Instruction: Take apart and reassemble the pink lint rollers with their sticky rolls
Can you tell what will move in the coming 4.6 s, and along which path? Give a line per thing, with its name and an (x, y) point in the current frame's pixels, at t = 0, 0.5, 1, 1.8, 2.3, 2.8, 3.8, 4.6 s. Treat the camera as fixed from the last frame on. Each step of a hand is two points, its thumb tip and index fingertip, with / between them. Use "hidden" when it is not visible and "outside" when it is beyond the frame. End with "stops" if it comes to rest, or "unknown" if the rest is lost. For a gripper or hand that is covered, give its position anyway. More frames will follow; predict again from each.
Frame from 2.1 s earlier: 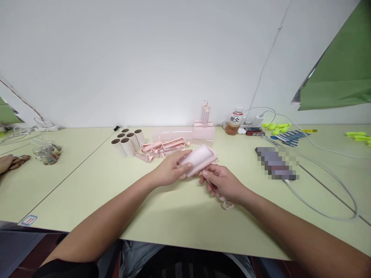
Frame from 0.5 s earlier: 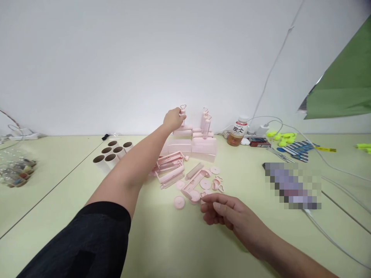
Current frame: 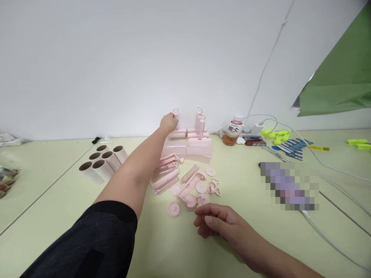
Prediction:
translucent pink roller cover: hidden hidden hidden (127, 252) (108, 259) stops
white sticky roll: hidden hidden hidden (102, 174) (109, 171) (204, 227) (201, 266) (198, 247)
left hand: (176, 120)/(175, 119) (184, 136)/(182, 131) (196, 150)/(198, 134) (138, 211)/(140, 188) (106, 166)/(108, 163) (192, 218)/(192, 216) (176, 205)/(170, 204) (177, 207)/(171, 201)
right hand: (203, 217)/(195, 215) (199, 222)/(194, 219) (197, 219)/(193, 212) (198, 217)/(194, 210) (199, 215)/(195, 208) (207, 208)/(198, 194) (216, 274)/(197, 258) (202, 260)/(188, 231)

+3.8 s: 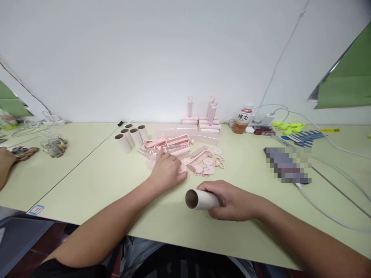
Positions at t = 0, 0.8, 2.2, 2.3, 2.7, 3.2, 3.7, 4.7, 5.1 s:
white sticky roll: (202, 200) (201, 185) (196, 175) (189, 165) (185, 160) (185, 160) (196, 167) (202, 165) (191, 168)
round pink end cap: (183, 170) (187, 163) hidden hidden hidden hidden hidden hidden hidden
left hand: (185, 171)/(180, 171) (187, 163)/(183, 161) (191, 166)/(191, 166) (181, 154)/(181, 159) (175, 147)/(177, 153) (175, 146)/(177, 153) (186, 155)/(185, 162) (203, 178)/(201, 156) (199, 183)/(193, 150)
right hand: (213, 213)/(200, 202) (203, 197)/(194, 185) (210, 172)/(205, 172) (213, 167)/(210, 166) (209, 174)/(208, 167) (212, 175)/(217, 175) (211, 174)/(211, 166) (209, 175)/(209, 152) (211, 164)/(206, 153)

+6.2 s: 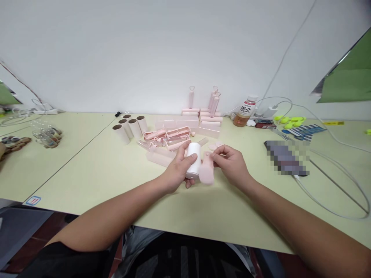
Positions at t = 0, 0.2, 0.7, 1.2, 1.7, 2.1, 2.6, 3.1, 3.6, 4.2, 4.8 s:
white sticky roll: (194, 160) (200, 165) (203, 166) (207, 166) (206, 168) (205, 168) (205, 179) (208, 181) (200, 171) (172, 141) (194, 177)
pink roller housing: (208, 167) (215, 184) (209, 183) (215, 179) (216, 175) (214, 176) (213, 185) (221, 176) (210, 170) (181, 144) (199, 185)
left hand: (197, 153)/(190, 142) (203, 156)/(195, 147) (209, 161)/(198, 145) (217, 174)/(202, 144) (214, 191)/(201, 146) (202, 189)/(209, 148) (202, 191)/(221, 167) (206, 191)/(220, 169) (201, 180)/(211, 157) (181, 142)/(172, 128) (196, 188)/(190, 179)
right hand: (208, 154)/(214, 158) (200, 164)/(205, 160) (214, 155)/(215, 152) (221, 152)/(219, 147) (218, 150)/(211, 145) (218, 156)/(209, 160) (217, 171)/(217, 179) (217, 176)/(224, 180) (209, 173)/(205, 164) (221, 153)/(217, 149) (201, 147)/(196, 145)

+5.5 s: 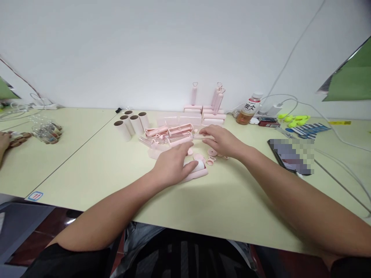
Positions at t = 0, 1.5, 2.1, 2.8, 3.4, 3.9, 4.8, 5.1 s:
white sticky roll: (196, 166) (199, 164) (199, 164) (199, 164) (194, 165) (199, 171) (186, 152) (187, 155)
pink roller housing: (195, 175) (192, 177) hidden hidden hidden hidden (193, 160) (194, 162)
translucent pink roller handle: (200, 137) (202, 159) (204, 171) (207, 176) (211, 170) (218, 172) (212, 167) (211, 166)
left hand: (195, 163)/(192, 146) (196, 163)/(193, 158) (204, 178)/(194, 173) (203, 183)/(193, 172) (206, 179)/(198, 151) (207, 180)/(204, 167) (196, 156)/(191, 143) (199, 158)/(192, 145)
right hand: (203, 141)/(199, 137) (213, 165)/(215, 161) (208, 180)/(215, 173) (214, 165)/(203, 181) (213, 182)/(211, 180) (216, 184)/(211, 174) (213, 174)/(203, 164) (212, 175)/(200, 164)

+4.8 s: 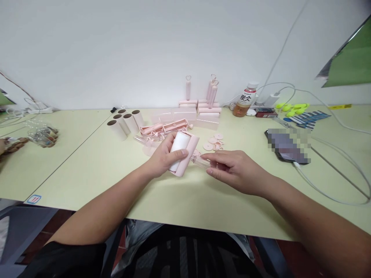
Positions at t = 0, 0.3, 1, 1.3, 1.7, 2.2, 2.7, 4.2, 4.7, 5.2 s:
translucent pink roller cover: (150, 149) (150, 149) (150, 149) (166, 154) (169, 131) (179, 130) (182, 135) hidden hidden hidden
white sticky roll: (179, 148) (181, 151) (198, 136) (193, 141) (183, 158) (189, 144) (188, 144) hidden hidden hidden
pink roller housing: (187, 156) (189, 157) (206, 142) (201, 147) (191, 162) (197, 149) (196, 150) (183, 98) (186, 105) (186, 106)
translucent pink roller handle: (204, 161) (204, 161) (216, 149) (210, 153) (203, 166) (205, 156) (203, 156) (187, 80) (189, 91) (188, 93)
left hand: (189, 151)/(185, 139) (193, 153)/(187, 141) (177, 146)/(177, 132) (168, 159)/(179, 140) (165, 128)/(154, 122) (174, 137)/(172, 128) (181, 144)/(183, 130) (175, 133)/(172, 128) (184, 144)/(184, 144) (190, 152)/(191, 151)
right hand: (207, 169)/(198, 160) (206, 169)/(195, 159) (216, 157)/(211, 151) (212, 160)/(207, 155) (205, 172)/(197, 166) (207, 162)/(204, 161) (205, 162)/(203, 162) (189, 67)/(193, 69) (186, 90)/(189, 91) (202, 109)/(201, 110)

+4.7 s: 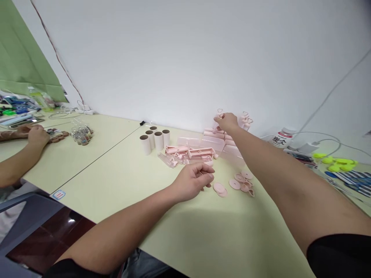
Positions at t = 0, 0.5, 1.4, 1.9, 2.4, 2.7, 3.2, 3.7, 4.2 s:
white sticky roll: (166, 140) (166, 140) (165, 139) (250, 183) (259, 183) (258, 183) (247, 188) (236, 195) (230, 195)
round pink end cap: hidden hidden (210, 178) (215, 184) (220, 189) (216, 185) (209, 178) (211, 186) hidden
left hand: (214, 177)/(213, 175) (220, 187)/(219, 186) (164, 131)/(164, 132) (228, 171)/(223, 172) (224, 197)/(224, 182) (222, 190)/(222, 190) (212, 171)/(211, 175) (219, 175)/(222, 180) (217, 165)/(220, 172)
right hand: (215, 120)/(217, 121) (229, 141)/(228, 142) (241, 196)/(235, 196) (249, 190)/(247, 175) (259, 182)/(262, 182) (259, 182)/(262, 183) (250, 189)/(247, 183) (239, 204)/(239, 191) (232, 207)/(229, 190)

